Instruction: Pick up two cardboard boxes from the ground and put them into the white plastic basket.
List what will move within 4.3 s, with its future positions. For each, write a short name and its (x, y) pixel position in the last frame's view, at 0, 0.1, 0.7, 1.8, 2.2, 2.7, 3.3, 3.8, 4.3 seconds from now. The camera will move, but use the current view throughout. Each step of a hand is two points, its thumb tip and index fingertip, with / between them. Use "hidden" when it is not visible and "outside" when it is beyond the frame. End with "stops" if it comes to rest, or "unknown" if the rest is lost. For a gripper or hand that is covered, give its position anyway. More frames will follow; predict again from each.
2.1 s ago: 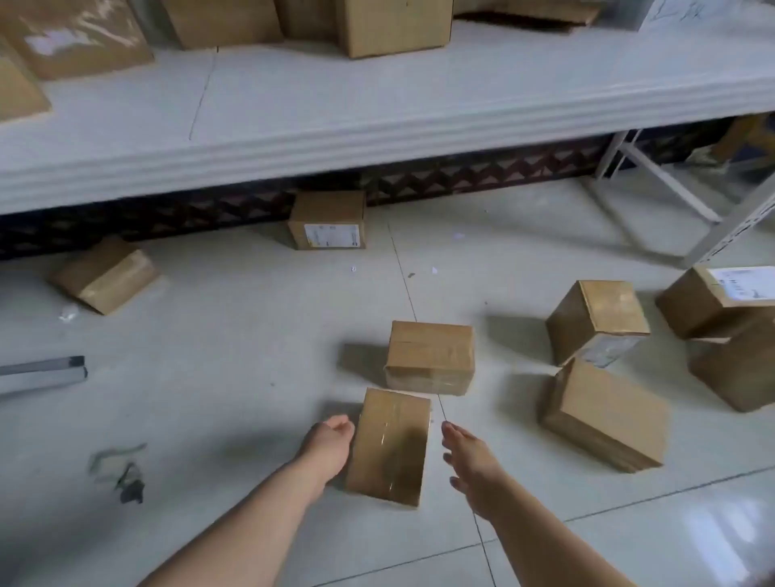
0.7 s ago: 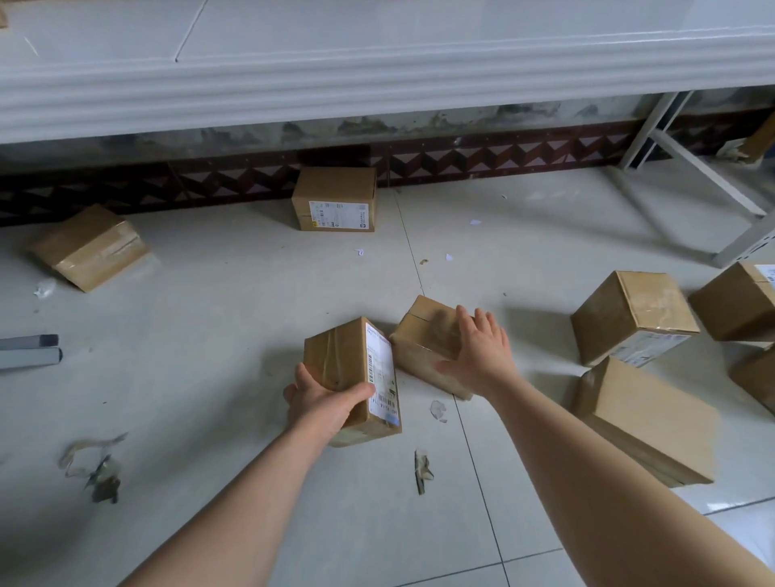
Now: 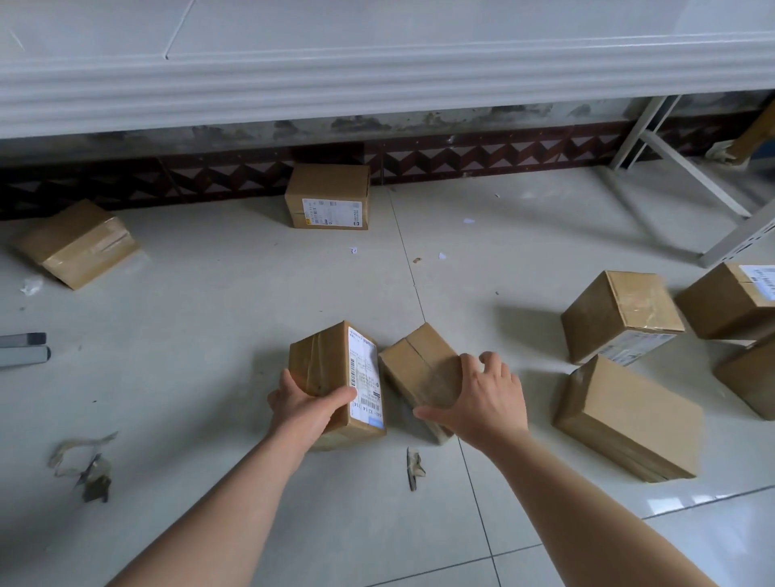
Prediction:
cardboard box with blue-striped label: (338, 384) (328, 387) (302, 415) hidden hidden hidden hidden hidden hidden
cardboard box with white label: (424, 375) (417, 385) (393, 416) hidden hidden hidden hidden hidden hidden
left hand: (351, 391)/(309, 375) (345, 397)/(301, 380) (319, 418)/(274, 404) unknown
right hand: (414, 410)/(460, 369) (407, 421)/(452, 377) (389, 449)/(417, 373) unknown

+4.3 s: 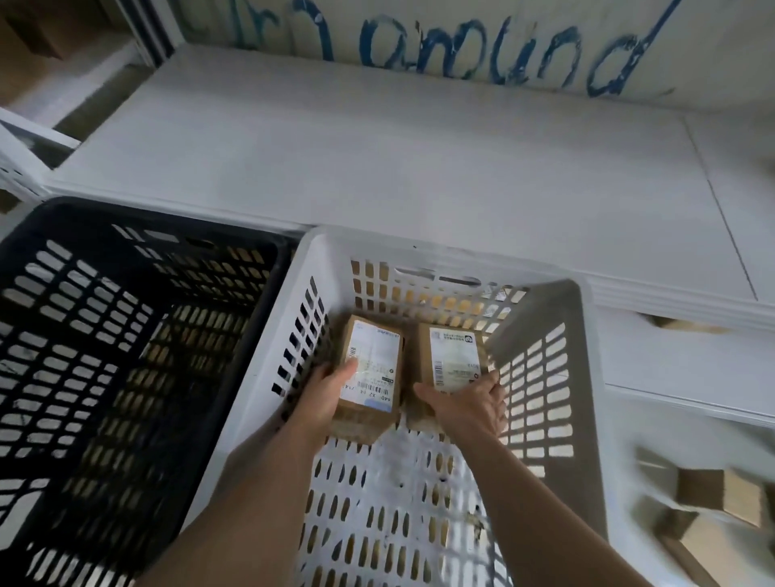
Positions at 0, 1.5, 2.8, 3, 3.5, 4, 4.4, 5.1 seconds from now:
cardboard box with blue-striped label: (368, 376) (366, 358) (346, 346) stops
cardboard box with white label: (449, 369) (430, 367) (428, 374) stops
left hand: (359, 356)/(351, 367) (366, 361)/(334, 325) outside outside outside outside (735, 517)/(717, 490) (749, 497)/(747, 476)
right hand: (417, 383)/(503, 372) (419, 387)/(448, 377) outside unknown

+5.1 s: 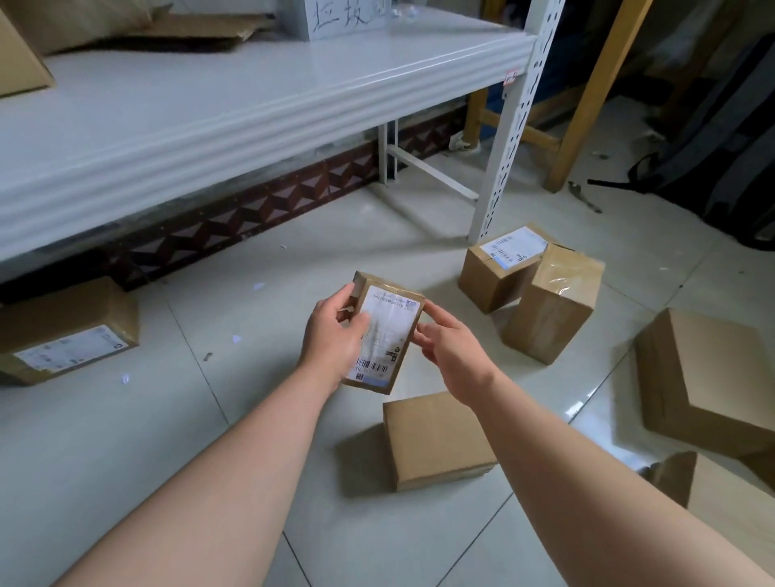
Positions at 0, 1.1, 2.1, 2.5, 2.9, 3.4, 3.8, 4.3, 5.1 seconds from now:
taped cardboard box with large label: (381, 333) (317, 424) (320, 419) (336, 415) (339, 405) outside hidden hidden hidden
cardboard box with small white label: (438, 438) (441, 424) (399, 404) (410, 406) (414, 395) (393, 125) hidden hidden hidden
left hand: (370, 311)/(358, 285) (338, 458)/(273, 390) (348, 447)/(304, 414) (364, 441)/(312, 398) (330, 388)/(322, 386) outside/(50, 50) unknown
right hand: (428, 331)/(412, 298) (403, 428)/(459, 394) (414, 409)/(427, 416) (411, 418)/(431, 402) (415, 396)/(415, 384) outside unknown

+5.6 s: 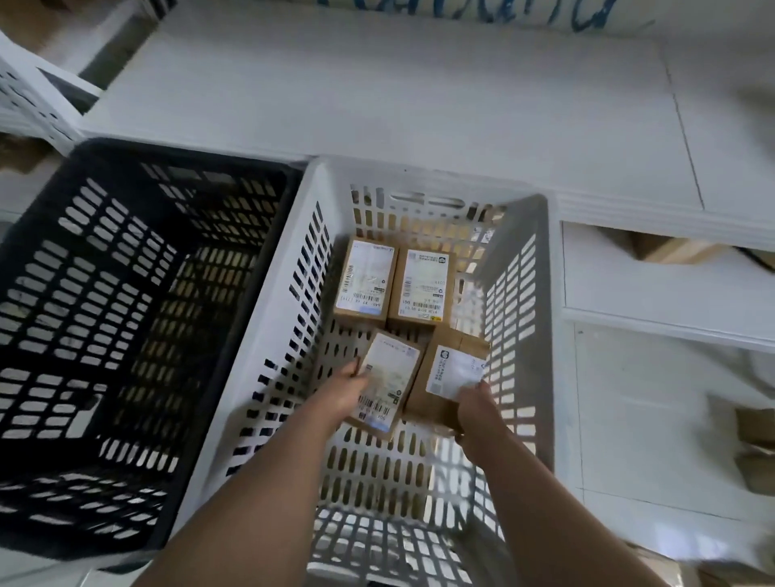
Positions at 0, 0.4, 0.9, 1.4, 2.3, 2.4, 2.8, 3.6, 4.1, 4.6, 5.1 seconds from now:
taped cardboard box with large label: (384, 382) (382, 383) (380, 372) (379, 362) stops
cardboard box with small white label: (448, 378) (457, 385) (474, 398) stops
left hand: (375, 371)/(374, 368) (380, 355)/(372, 349) (560, 227)/(587, 240) outside outside outside outside outside outside outside outside

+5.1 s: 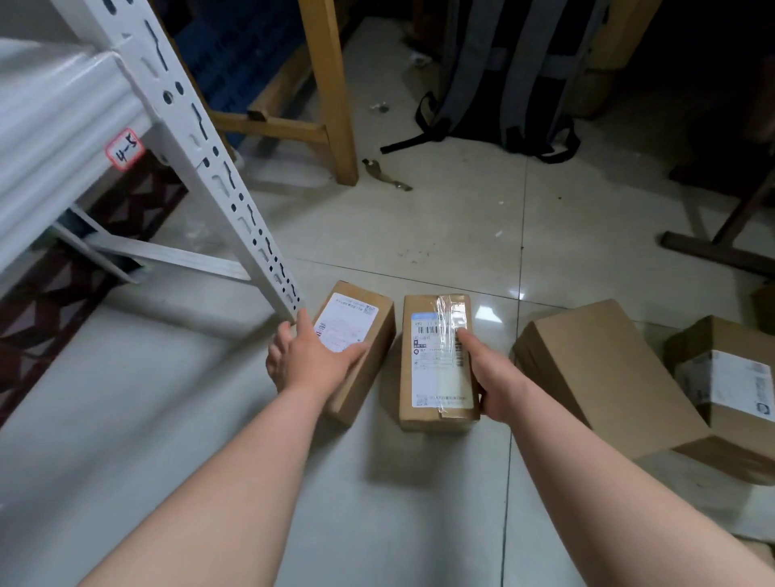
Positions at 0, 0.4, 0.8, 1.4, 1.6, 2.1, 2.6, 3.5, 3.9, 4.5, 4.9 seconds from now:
larger taped cardboard box with barcode label: (438, 359) (439, 360) (448, 330) hidden hidden hidden hidden hidden hidden hidden hidden
left hand: (360, 341)/(306, 313) (410, 337)/(416, 351) (426, 301)/(423, 290) unknown
right hand: (458, 331)/(438, 349) (463, 321)/(438, 351) (504, 306)/(491, 300) unknown

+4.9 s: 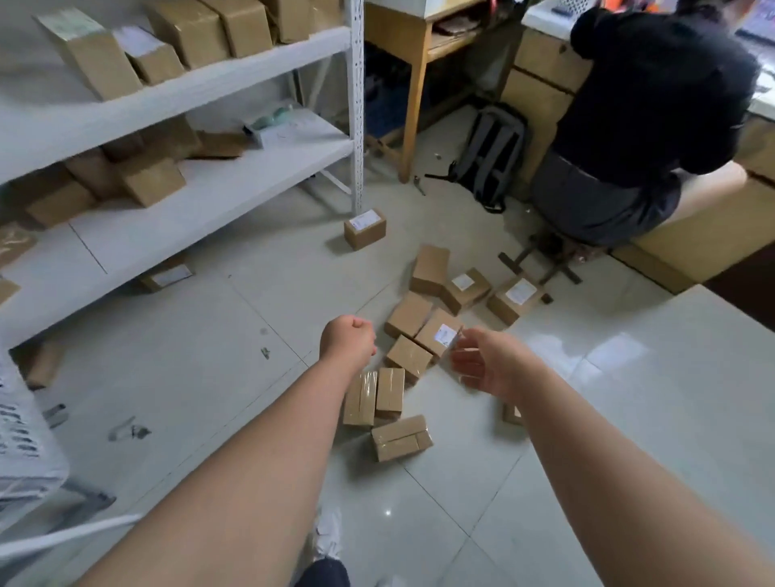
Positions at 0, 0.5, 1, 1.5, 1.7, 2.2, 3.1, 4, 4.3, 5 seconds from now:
taped cardboard box with yellow-marked label: (390, 392) (390, 392) (390, 392) (398, 388) (395, 382) (394, 369) (380, 376) (381, 384) (385, 384) (376, 365)
left hand: (361, 328)/(372, 332) (387, 329)/(393, 328) (386, 383)/(386, 379) (385, 371)/(390, 373) (392, 365)/(387, 363) (393, 362)/(382, 364) (375, 358)/(363, 360) (377, 365)/(370, 368) (381, 364)/(375, 368) (371, 352)/(377, 356)
right hand: (461, 333)/(454, 349) (457, 346)/(451, 352) (416, 373)/(414, 378) (405, 375)/(401, 377) (410, 371)/(405, 376) (414, 360)/(410, 360) (403, 356)/(410, 343) (419, 363)/(422, 360) (403, 375)/(422, 355) (421, 350)/(420, 349)

